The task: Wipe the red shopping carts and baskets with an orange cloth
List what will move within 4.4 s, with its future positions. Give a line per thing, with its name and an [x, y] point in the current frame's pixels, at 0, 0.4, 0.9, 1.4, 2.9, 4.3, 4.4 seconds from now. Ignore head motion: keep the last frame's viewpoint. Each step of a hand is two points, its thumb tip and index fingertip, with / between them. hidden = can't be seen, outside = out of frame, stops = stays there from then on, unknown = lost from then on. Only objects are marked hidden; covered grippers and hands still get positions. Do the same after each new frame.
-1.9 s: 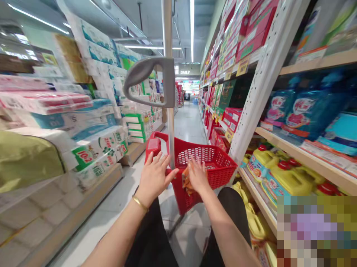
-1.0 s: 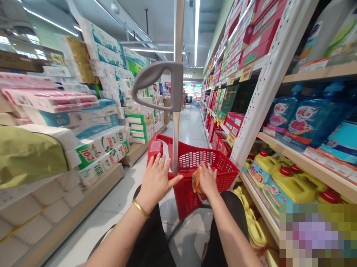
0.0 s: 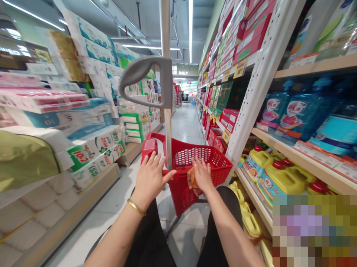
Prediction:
red shopping cart: [189, 168] [188, 166] [185, 162] [182, 161] [185, 163] stops
orange cloth: [193, 179] [180, 182] [185, 180] [190, 177] [209, 171] [208, 164] [214, 164]
left hand: [175, 171]/[167, 157] [177, 173]/[168, 158] [189, 179]/[179, 159] [186, 175]/[179, 154] [176, 155]/[173, 146] stops
right hand: [195, 163]/[191, 158] [182, 167]/[177, 159] [187, 166]/[181, 160] [195, 163]/[191, 155] [212, 162]/[212, 152] [206, 151]/[204, 147] [198, 154]/[196, 147]

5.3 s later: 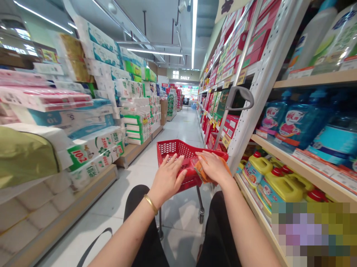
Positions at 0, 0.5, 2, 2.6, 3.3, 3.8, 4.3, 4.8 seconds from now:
orange cloth: [204, 171] [215, 171] [210, 174] [209, 171] [204, 173] [204, 174] [206, 174] [209, 173]
left hand: [185, 171]/[186, 158] [180, 170]/[182, 155] [187, 177]/[188, 157] [186, 177]/[188, 157] [186, 177]/[186, 155] [188, 177]/[187, 155] stops
right hand: [200, 156]/[195, 153] [197, 161]/[193, 155] [185, 170]/[181, 159] [201, 159]/[196, 153] [196, 162]/[194, 154] [194, 164]/[192, 155] [195, 164]/[192, 153] [186, 167]/[182, 157]

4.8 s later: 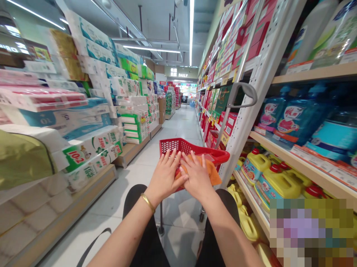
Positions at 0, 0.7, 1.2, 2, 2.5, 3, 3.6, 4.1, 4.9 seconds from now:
left hand: [189, 177]/[182, 154] [188, 178]/[181, 154] [190, 180]/[183, 154] [189, 180]/[181, 153] [189, 180]/[182, 153] [189, 177]/[183, 153] [192, 177]/[187, 155] [195, 178]/[189, 156] [194, 182]/[187, 155]
right hand: [184, 166]/[180, 156] [211, 154]/[207, 149] [209, 155]/[206, 149] [196, 161]/[194, 152] [196, 162]/[193, 153] [189, 167]/[185, 156] [211, 156]/[210, 150] [214, 153]/[210, 149] [198, 161]/[193, 153]

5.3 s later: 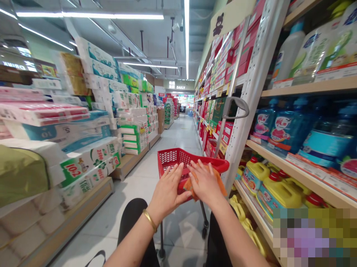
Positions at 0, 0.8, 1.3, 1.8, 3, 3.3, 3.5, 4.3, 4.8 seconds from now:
orange cloth: [206, 183] [204, 182] [203, 179] [206, 181] [202, 181] [202, 185] [205, 180] [199, 181] [209, 179]
left hand: [193, 196]/[185, 165] [193, 196]/[186, 166] [191, 199]/[185, 166] [189, 198]/[185, 167] [188, 197]/[185, 168] [187, 198]/[183, 168] [187, 196]/[185, 168] [190, 191]/[183, 164] [187, 192]/[182, 165]
right hand: [192, 173]/[188, 165] [196, 171]/[193, 163] [199, 169]/[195, 162] [203, 166]/[200, 161] [199, 168]/[196, 162] [187, 178]/[182, 169] [205, 166]/[202, 160] [198, 170]/[194, 163] [206, 163]/[203, 159]

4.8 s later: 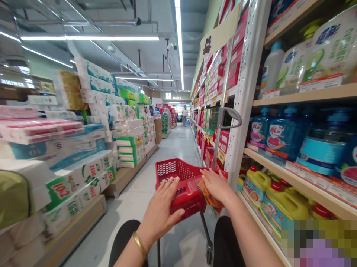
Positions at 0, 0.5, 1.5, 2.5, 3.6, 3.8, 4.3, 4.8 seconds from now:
orange cloth: [209, 194] [196, 200] [205, 198] [206, 198] [203, 199] [199, 201] [192, 200] [196, 203]
left hand: [184, 213]/[178, 181] [182, 217]/[176, 183] [183, 220]/[179, 184] [184, 218]/[179, 184] [185, 217]/[180, 183] [184, 221]/[180, 185] [184, 223]/[181, 186] [184, 218]/[179, 184]
right hand: [205, 176]/[201, 171] [191, 190]/[186, 179] [204, 181]/[200, 174] [202, 181]/[199, 174] [203, 181]/[200, 173] [197, 187]/[194, 177] [192, 188]/[188, 177] [182, 194]/[178, 181]

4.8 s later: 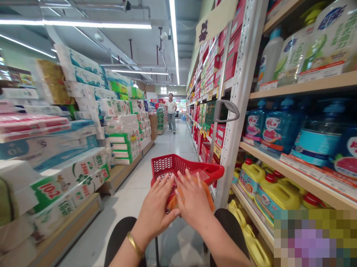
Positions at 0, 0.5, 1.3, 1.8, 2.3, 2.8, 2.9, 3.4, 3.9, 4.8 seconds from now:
orange cloth: [193, 198] [191, 200] [204, 192] [203, 192] [203, 191] [195, 200] [184, 201] [205, 191] [201, 195] [200, 193]
right hand: [178, 189]/[174, 177] [178, 189]/[173, 177] [201, 173]/[199, 167] [203, 171]/[201, 166] [201, 173]/[199, 167] [174, 193]/[170, 179] [181, 184]/[178, 174] [201, 170]/[198, 166] [196, 176]/[191, 170] [194, 175]/[190, 169]

